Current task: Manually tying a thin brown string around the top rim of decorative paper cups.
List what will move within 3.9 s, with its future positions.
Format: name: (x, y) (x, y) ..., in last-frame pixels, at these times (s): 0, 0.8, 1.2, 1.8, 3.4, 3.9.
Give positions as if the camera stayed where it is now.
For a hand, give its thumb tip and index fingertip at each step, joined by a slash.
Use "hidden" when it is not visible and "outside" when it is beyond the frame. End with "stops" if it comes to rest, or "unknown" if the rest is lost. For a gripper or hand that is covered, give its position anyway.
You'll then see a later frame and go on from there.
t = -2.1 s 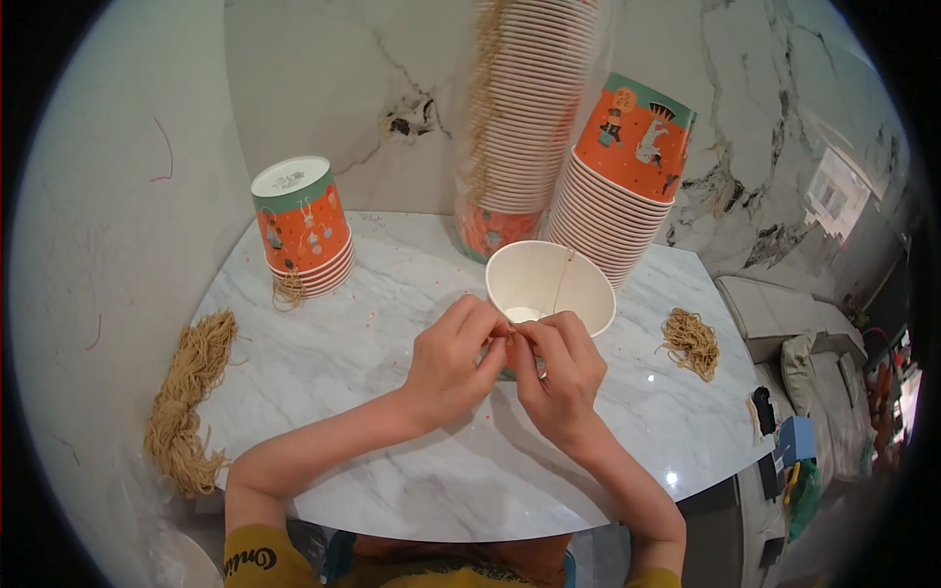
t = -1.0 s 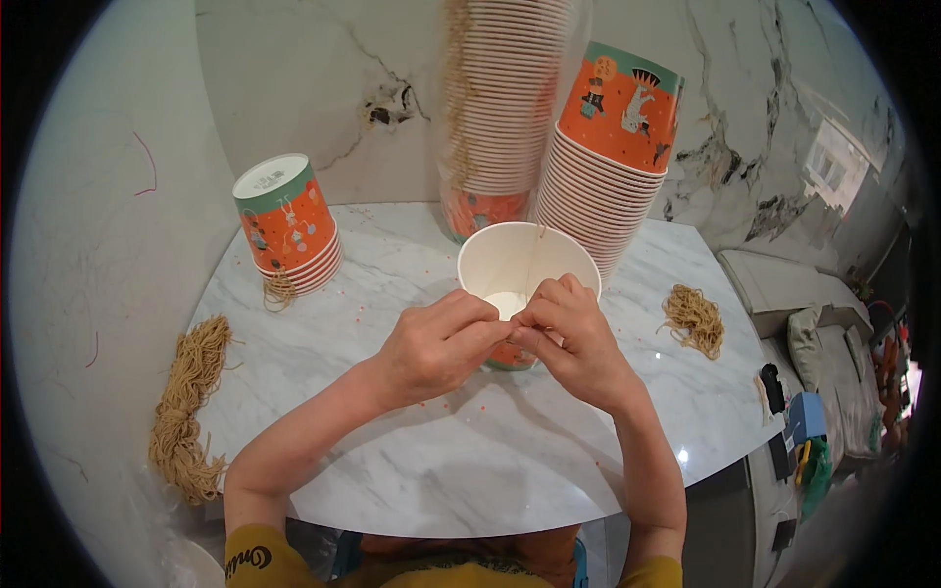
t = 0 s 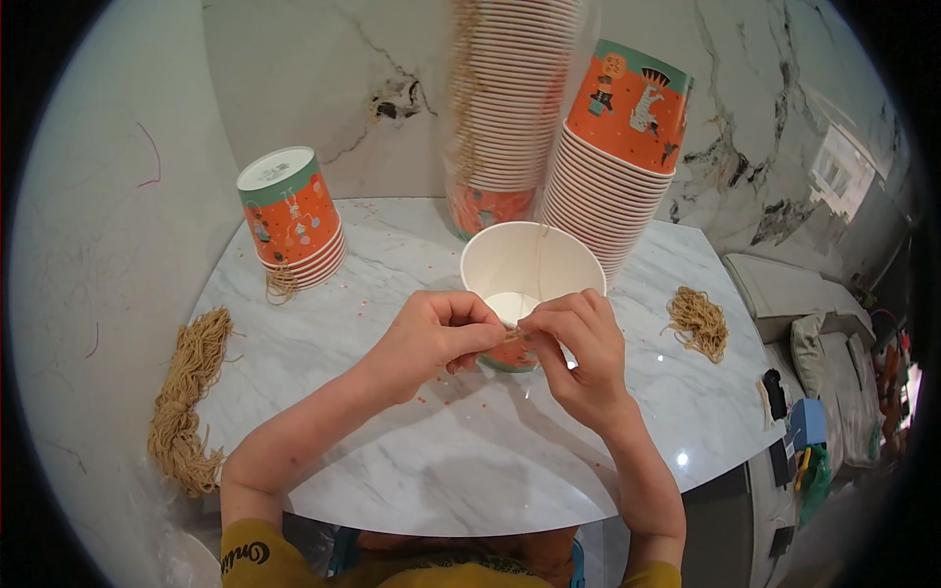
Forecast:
thin brown string: (523, 326) (543, 305) (548, 307) (535, 316) (523, 312) (521, 321)
left hand: (497, 333)/(494, 341) (501, 324)/(505, 339) (510, 331)/(513, 344) (504, 331)/(514, 317) (509, 338)/(516, 329) (507, 335)/(512, 336)
right hand: (534, 338)/(533, 328) (519, 349)/(526, 336) (527, 348)/(526, 337) (537, 332)/(539, 334) (532, 339)/(534, 327) (532, 341)/(527, 304)

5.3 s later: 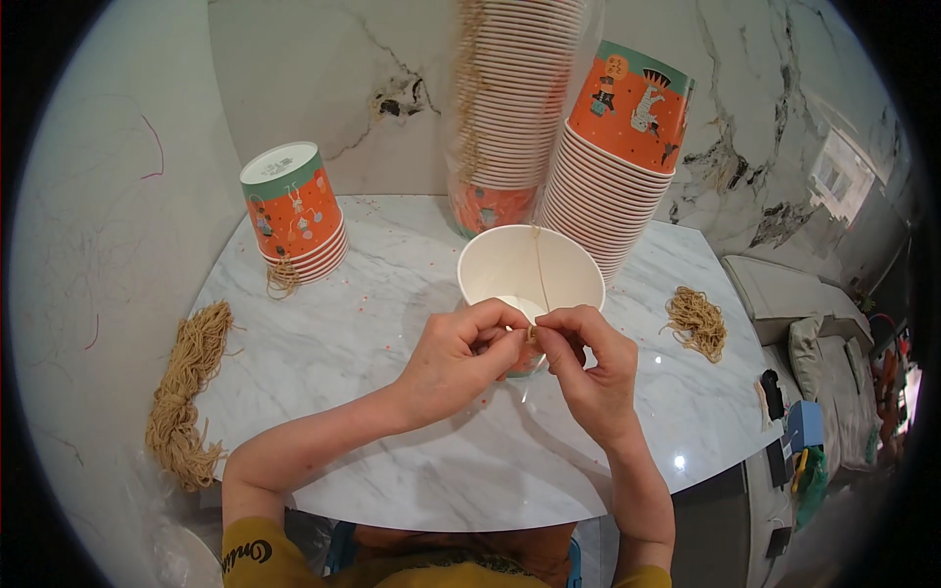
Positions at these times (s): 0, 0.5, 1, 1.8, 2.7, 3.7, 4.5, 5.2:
thin brown string: (543, 312) (554, 315) (569, 321) stops
left hand: (518, 336)/(525, 331) (523, 346)/(529, 333) (521, 345)/(525, 338) (497, 343)/(507, 340) (523, 361)/(522, 349) (513, 347)/(513, 347) (503, 347)/(500, 345) (497, 336)/(498, 336)
right hand: (543, 335)/(544, 325) (555, 341)/(552, 335) (568, 349)/(566, 338) (571, 356)/(566, 341) (562, 351)/(557, 340) stops

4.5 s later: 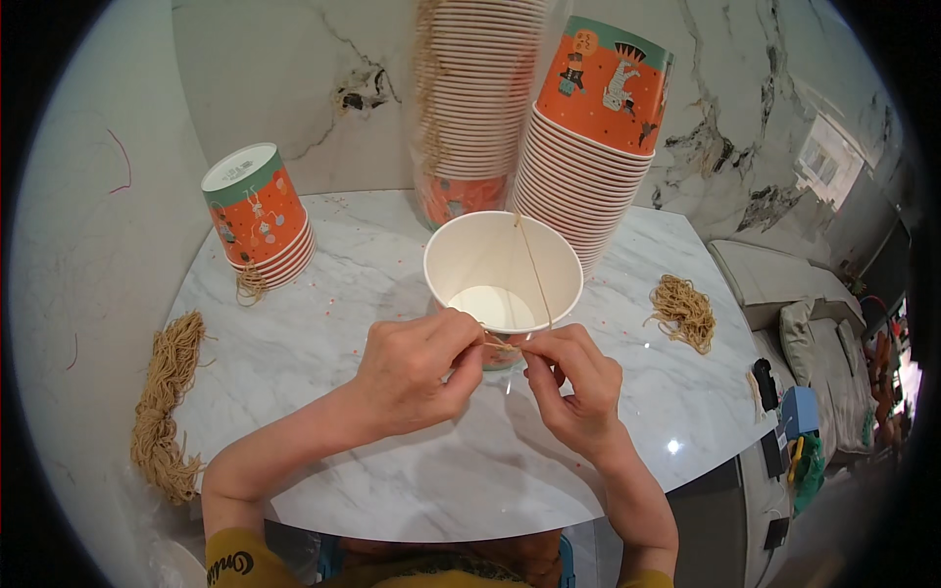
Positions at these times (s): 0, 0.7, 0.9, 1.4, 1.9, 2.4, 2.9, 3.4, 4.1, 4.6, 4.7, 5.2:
thin brown string: (548, 320) (547, 322) (545, 324) (539, 323) (538, 324) (572, 318) (550, 329) (554, 329) (545, 331) (552, 326) (549, 319) (560, 320)
left hand: (470, 350)/(466, 349) (462, 338)/(462, 339) (457, 333)/(457, 338) (474, 361)/(490, 329) (490, 371)/(500, 361) (470, 344)/(476, 336) (458, 312)/(453, 322) (482, 338)/(481, 344) (461, 318)/(454, 315) (463, 334)/(484, 306) (460, 330)/(475, 311) (414, 298)/(418, 286)
right hand: (533, 356)/(530, 345) (531, 356)/(523, 345) (527, 362)/(521, 354) (533, 366)/(549, 320) (531, 374)/(540, 337) (578, 344)/(591, 316) (514, 376)/(513, 356) (517, 379)/(498, 355) (509, 383)/(499, 360) (512, 371)/(508, 355) (520, 364)/(519, 352) (563, 337)/(565, 315)

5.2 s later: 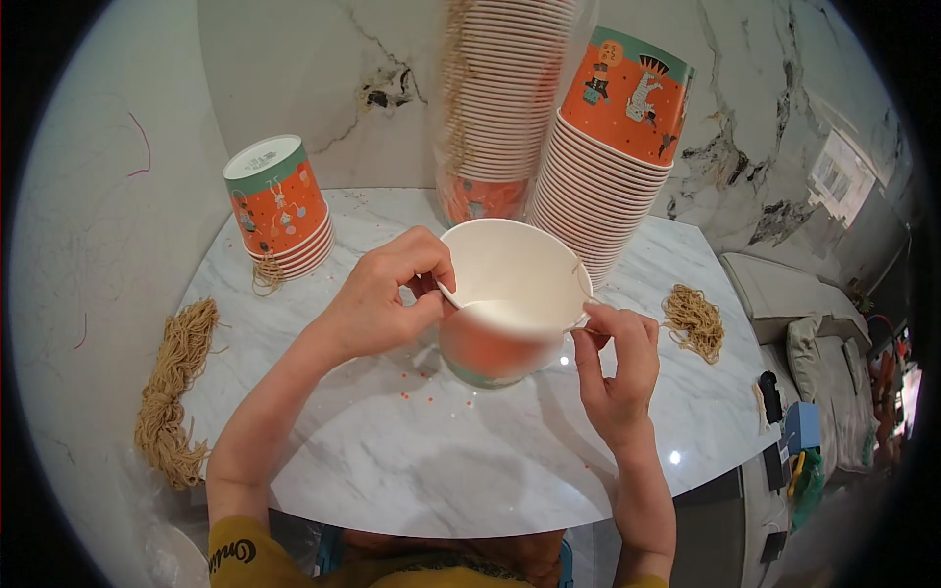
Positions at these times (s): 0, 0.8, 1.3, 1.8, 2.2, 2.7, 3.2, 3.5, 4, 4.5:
thin brown string: (576, 322) (574, 325) (545, 335) (540, 331) (523, 352) (531, 353) (521, 361) (512, 358) (519, 344) (525, 331)
left hand: (435, 294)/(440, 283) (491, 357)/(516, 324) (473, 339)/(475, 329) (445, 322)/(453, 312) (444, 317)/(452, 307) (445, 321)/(455, 310) (449, 317)/(457, 306) (443, 316)/(451, 303) (490, 369)/(503, 356) (460, 327)/(463, 317)
right hand: (578, 339)/(582, 318) (548, 358)/(549, 334) (560, 342)/(564, 315) (577, 338)/(581, 299) (591, 322)/(593, 302) (581, 314)/(578, 312) (583, 323)/(587, 293) (568, 331)/(561, 311) (544, 359)/(537, 340) (558, 332)/(574, 287)

